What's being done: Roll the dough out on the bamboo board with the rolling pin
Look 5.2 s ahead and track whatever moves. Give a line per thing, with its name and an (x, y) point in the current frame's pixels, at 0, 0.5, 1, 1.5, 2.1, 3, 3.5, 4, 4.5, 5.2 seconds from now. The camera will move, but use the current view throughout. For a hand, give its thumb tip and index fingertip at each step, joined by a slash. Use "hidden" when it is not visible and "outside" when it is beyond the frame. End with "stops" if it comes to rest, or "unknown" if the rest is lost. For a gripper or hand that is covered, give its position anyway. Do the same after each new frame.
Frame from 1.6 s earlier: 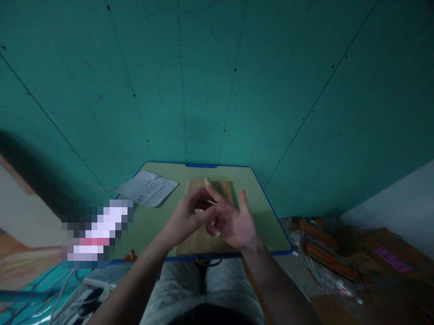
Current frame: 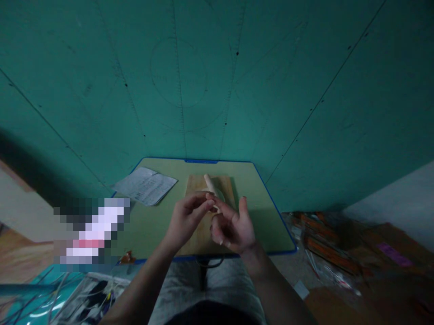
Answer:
left hand: (215, 201)/(213, 200) (214, 211)/(219, 208) (211, 219)/(215, 221) (211, 224)/(215, 228) (210, 226)/(214, 231) (207, 184)/(209, 188) (219, 187)/(219, 175) (228, 200)/(226, 185) (204, 203)/(198, 210) (197, 199)/(195, 214)
right hand: (242, 193)/(202, 198) (218, 208)/(218, 212) (214, 216)/(216, 219) (216, 220)/(218, 222) (217, 222)/(217, 224) (225, 190)/(224, 197) unknown

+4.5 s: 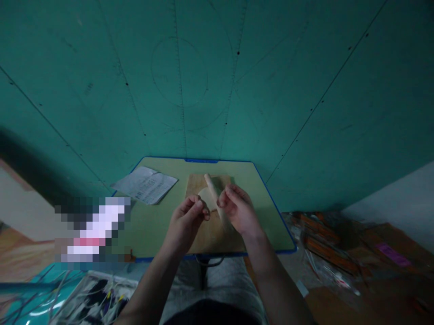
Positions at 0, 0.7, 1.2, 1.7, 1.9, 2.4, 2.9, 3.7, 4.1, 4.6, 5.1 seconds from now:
wooden rolling pin: (217, 200) (217, 200) (217, 200) (215, 202) (215, 207) (212, 199) (212, 206) (210, 188) (211, 195) (212, 195) (210, 187)
left hand: (204, 203)/(199, 209) (198, 198)/(196, 213) (202, 200)/(188, 202) (198, 189)/(210, 179) (191, 203)/(199, 200) (197, 195)/(195, 186) (197, 221)/(198, 203) (197, 174)/(197, 173) (199, 196)/(195, 184) (201, 205)/(198, 189) (199, 181)/(192, 173)
right hand: (226, 189)/(227, 193) (230, 191)/(228, 209) (233, 206)/(236, 205) (225, 219)/(217, 205) (237, 214)/(224, 207) (224, 183)/(223, 178) (226, 206)/(224, 193) (223, 172)/(225, 175) (222, 187)/(221, 186) (223, 191)/(223, 186) (217, 174)/(217, 173)

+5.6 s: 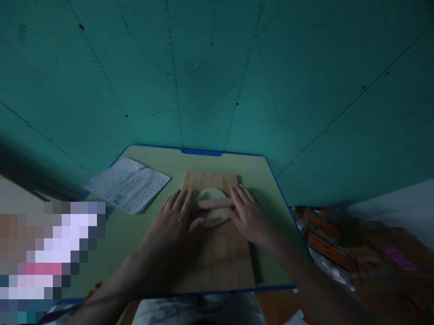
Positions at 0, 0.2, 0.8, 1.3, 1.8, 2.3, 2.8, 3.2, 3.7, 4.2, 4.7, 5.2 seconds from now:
wooden rolling pin: (214, 204) (211, 191) (216, 202) (213, 217) (215, 216) (214, 209) (215, 215) (215, 217) (215, 210) (218, 217) (224, 208) (231, 216)
left hand: (203, 220)/(193, 195) (200, 184)/(193, 175) (202, 207)/(198, 190) (195, 239)/(196, 215) (197, 232)/(196, 213) (201, 218)/(197, 200) (200, 229)/(194, 205) (213, 232)/(196, 207) (206, 225)/(197, 204) (212, 230)/(201, 199) (220, 183)/(217, 175) (251, 187)/(242, 187)
right hand: (227, 209)/(228, 189) (221, 179)/(226, 169) (233, 202)/(230, 188) (237, 239)/(232, 216) (234, 230)/(231, 208) (229, 210)/(228, 195) (232, 225)/(231, 201) (231, 227)/(230, 204) (231, 216)/(228, 197) (232, 243)/(234, 215) (235, 224)/(234, 206) (243, 245)/(238, 219)

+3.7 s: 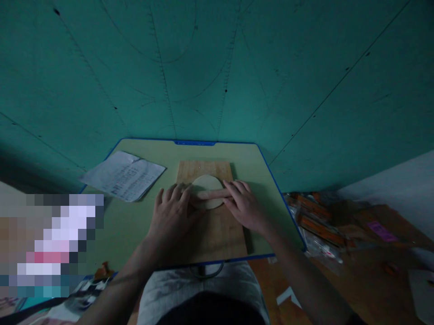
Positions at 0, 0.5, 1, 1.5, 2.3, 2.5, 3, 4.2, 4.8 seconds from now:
wooden rolling pin: (210, 194) (213, 199) (218, 192) (225, 199) (225, 199) (227, 199) (206, 195) (206, 198) (196, 201)
left hand: (202, 207)/(193, 189) (208, 212)/(196, 185) (214, 169)/(211, 162) (243, 171)/(235, 172) (232, 170)/(229, 168) (235, 171)/(231, 169) (196, 184)/(197, 171) (202, 241)/(211, 220) (197, 250)/(205, 227)
right hand: (225, 198)/(221, 181) (227, 221)/(227, 197) (229, 205)/(227, 189) (237, 222)/(231, 199) (235, 216)/(230, 197) (234, 214)/(233, 196) (211, 210)/(214, 190) (207, 170)/(205, 161) (171, 170)/(174, 162)

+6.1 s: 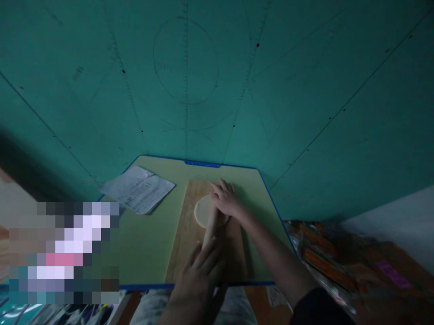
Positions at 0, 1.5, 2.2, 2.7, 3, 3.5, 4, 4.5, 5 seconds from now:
wooden rolling pin: (212, 226) (208, 206) (212, 205) (214, 219) (211, 199) (213, 217) (209, 197) stops
left hand: (218, 277)/(227, 260) (195, 207)/(188, 194) (205, 203)/(200, 192) (200, 242)/(199, 215) (204, 194)/(198, 186) (201, 244)/(198, 217) unknown
right hand: (211, 193)/(210, 184) (218, 201)/(219, 188) (223, 205)/(227, 191) (225, 241)/(230, 216) (220, 190)/(221, 189) (223, 236)/(228, 213) (220, 186)/(219, 183) (225, 187)/(222, 186) (233, 183)/(228, 184)

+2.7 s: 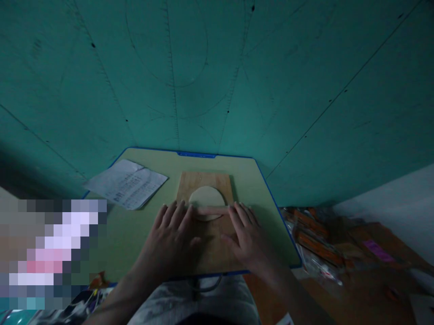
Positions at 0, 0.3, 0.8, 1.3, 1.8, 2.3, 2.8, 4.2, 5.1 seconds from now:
wooden rolling pin: (210, 210) (206, 190) (209, 209) (204, 189) (202, 188) (205, 188) (202, 187) (201, 198) (200, 213)
left hand: (196, 235)/(194, 208) (199, 186)/(192, 178) (197, 237)/(193, 210) unknown
right hand: (221, 232)/(226, 207) (215, 181)/(216, 180) (219, 227)/(224, 204) (216, 177)/(215, 174) (221, 178)/(217, 177) (229, 174)/(224, 175) (225, 176)/(220, 177) (225, 191)/(227, 196) (227, 204)/(228, 212)

